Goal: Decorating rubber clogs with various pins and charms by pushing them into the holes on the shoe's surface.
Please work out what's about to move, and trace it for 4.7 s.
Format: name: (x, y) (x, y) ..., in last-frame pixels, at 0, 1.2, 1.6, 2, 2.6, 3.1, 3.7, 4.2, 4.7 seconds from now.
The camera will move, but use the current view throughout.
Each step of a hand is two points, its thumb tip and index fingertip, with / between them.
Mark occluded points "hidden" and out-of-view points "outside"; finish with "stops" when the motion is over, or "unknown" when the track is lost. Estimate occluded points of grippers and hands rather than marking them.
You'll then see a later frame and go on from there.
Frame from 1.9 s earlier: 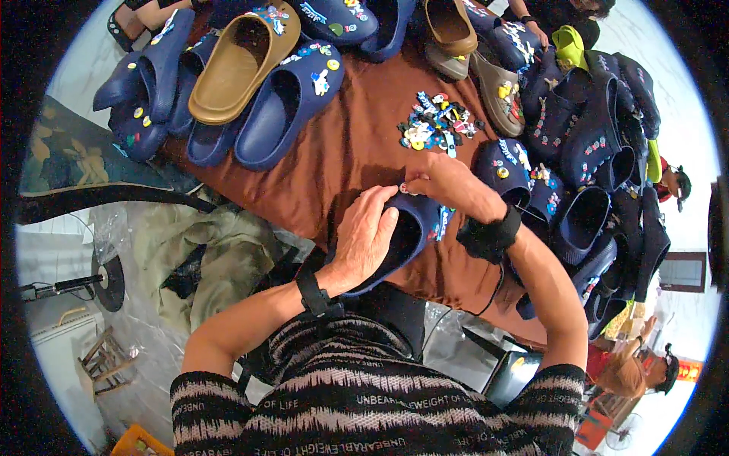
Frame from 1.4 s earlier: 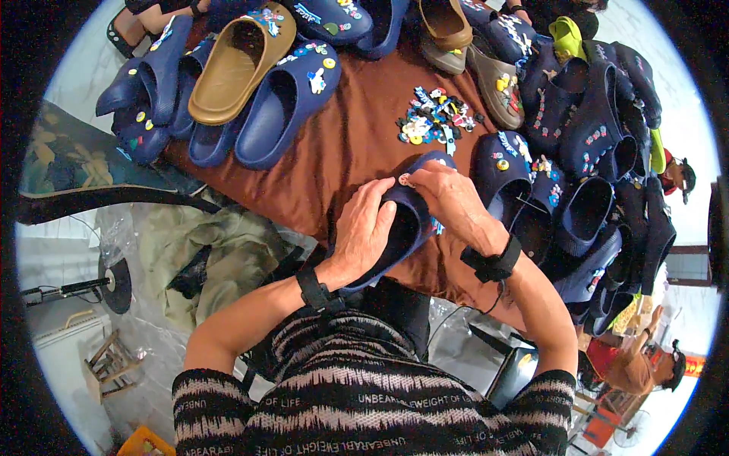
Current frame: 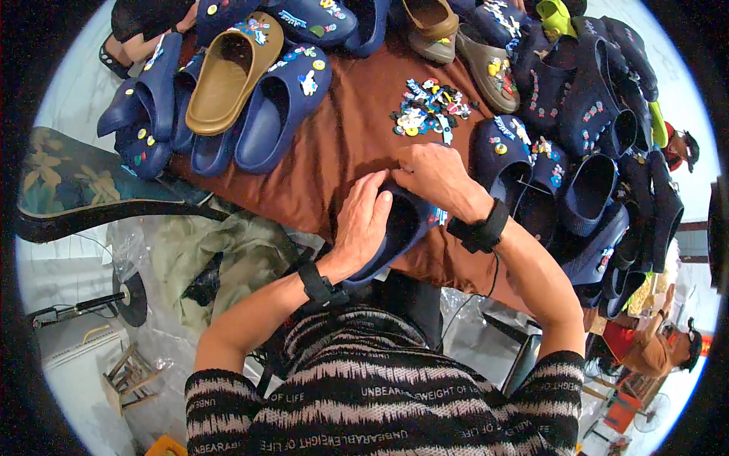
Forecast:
right hand: (394, 174)/(410, 170) (410, 180)/(404, 168) (400, 185)/(407, 182) (409, 167)/(411, 166) (416, 185)/(410, 177) (428, 200)/(410, 188) (415, 176)/(405, 172) (459, 167)/(451, 160) (402, 189)/(399, 179)

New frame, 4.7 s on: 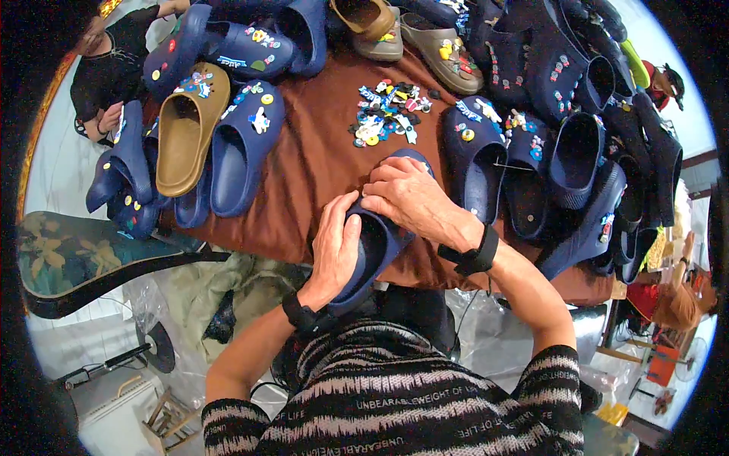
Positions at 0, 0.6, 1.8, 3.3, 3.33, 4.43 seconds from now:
right hand: (368, 204)/(366, 193) (431, 145)/(425, 143) (400, 145)/(402, 135) (359, 114)/(362, 117) (360, 114)/(363, 117) (389, 130)/(394, 139)

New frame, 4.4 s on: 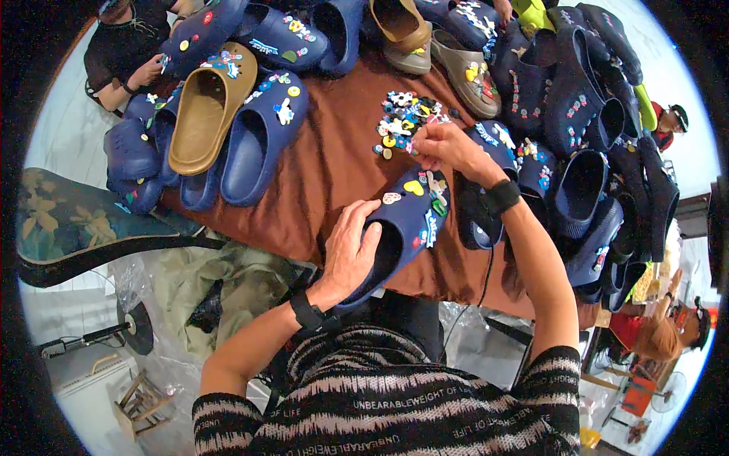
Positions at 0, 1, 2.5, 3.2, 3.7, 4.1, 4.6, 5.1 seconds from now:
small pink and white charm: (412, 148) (402, 191) hidden (406, 191) stops
right hand: (412, 142)/(414, 151) (402, 192)/(409, 190) (387, 141)/(390, 142) (406, 188)/(408, 186) (403, 192)/(412, 182) (402, 194)/(400, 177) (411, 187)/(409, 179) (418, 192)/(423, 182)

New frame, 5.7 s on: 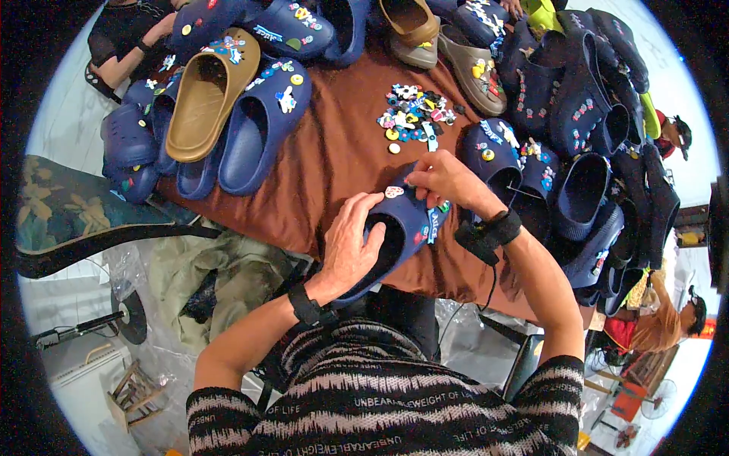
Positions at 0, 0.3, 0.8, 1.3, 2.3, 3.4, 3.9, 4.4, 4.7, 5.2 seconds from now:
navy clog with yellow heart charm: (396, 233) (396, 234) (397, 234) (397, 233) (390, 228) (306, 138) (315, 139) (297, 135) (306, 128) (299, 135)
navy clog with dark green charm: (596, 249) (596, 249) (596, 249) (596, 249) (596, 249) (596, 249) (583, 253) (564, 287) (462, 276) (410, 238)
white and pink oval charm: (394, 192) (394, 192) (394, 192) (394, 192) (392, 192) hidden hidden hidden hidden (276, 97)
small pink and white charm: (408, 184) (403, 188) (403, 189) (402, 186) (402, 187) hidden hidden hidden hidden (290, 96)
white and blue figure charm: hidden hidden hidden hidden hidden hidden hidden (594, 243) (484, 221) (428, 180)
round yellow charm: hidden hidden hidden hidden hidden hidden hidden (589, 278) (491, 254) (433, 208)
left hand: (378, 226)/(378, 195) (379, 226)/(378, 195) (380, 228)/(381, 198) (379, 227)/(378, 196) (367, 222)/(374, 193) (270, 136)/(272, 104) (294, 144)/(296, 121) (281, 140)/(277, 116) (291, 133)/(292, 117) (284, 142)/(288, 114)
right hand: (409, 177)/(415, 185) (403, 183)/(413, 189) (404, 190)/(432, 197) (405, 186)/(433, 195) (454, 206)/(450, 203) (573, 291)/(572, 289) (578, 267)/(563, 275) (536, 317)/(528, 305) (443, 302)/(443, 310) (379, 249)/(392, 262)

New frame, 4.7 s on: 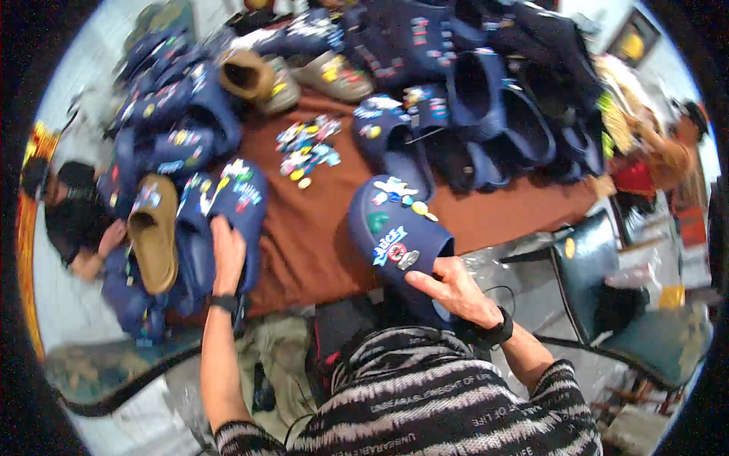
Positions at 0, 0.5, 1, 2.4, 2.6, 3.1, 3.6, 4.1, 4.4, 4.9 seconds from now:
navy clog with dark green charm: (401, 245) (348, 247) (320, 252) (330, 250) stops
white and blue figure charm: (394, 189) (333, 195) (317, 193) (329, 188) (326, 186) (320, 189) (315, 192) hidden hidden hidden
round yellow charm: (420, 209) (352, 211) (331, 211) (341, 209) stops
left hand: (230, 234)/(223, 221) (227, 243)/(216, 222) (311, 277)/(284, 255) (325, 262)/(310, 233) stops
right hand: (408, 276)/(421, 282) (334, 272)/(357, 274) (330, 273)/(334, 270) (336, 189)/(340, 183) (329, 187)/(343, 187) (301, 187)/(323, 188) (316, 187)/(316, 180) (313, 201)/(316, 187) (313, 190)/(313, 184) (323, 176)/(321, 177)

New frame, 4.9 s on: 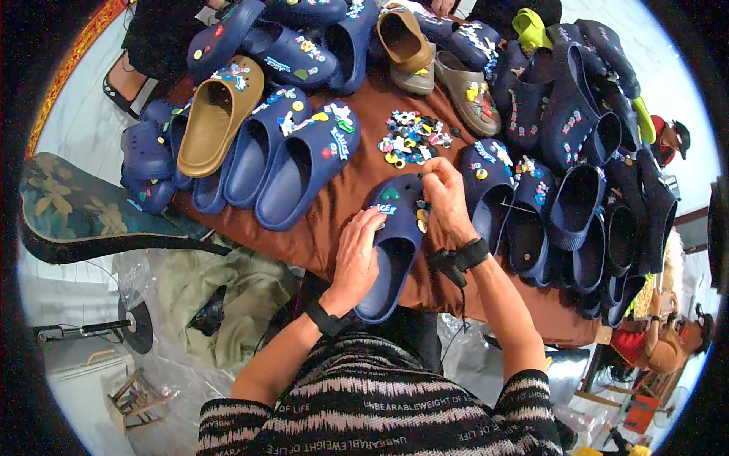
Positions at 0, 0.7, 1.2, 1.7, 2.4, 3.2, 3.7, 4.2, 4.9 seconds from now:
round yellow charm: (421, 214) hidden hidden hidden hidden (419, 202) (437, 183) (416, 164) (416, 164)
right hand: (424, 175)/(421, 175) (409, 207)/(429, 191) (409, 203)/(418, 202) (413, 204)/(423, 201) (422, 207)/(428, 204) (410, 207)/(418, 209) (419, 183)/(426, 186) (414, 186)/(431, 192) (405, 197)/(426, 203)

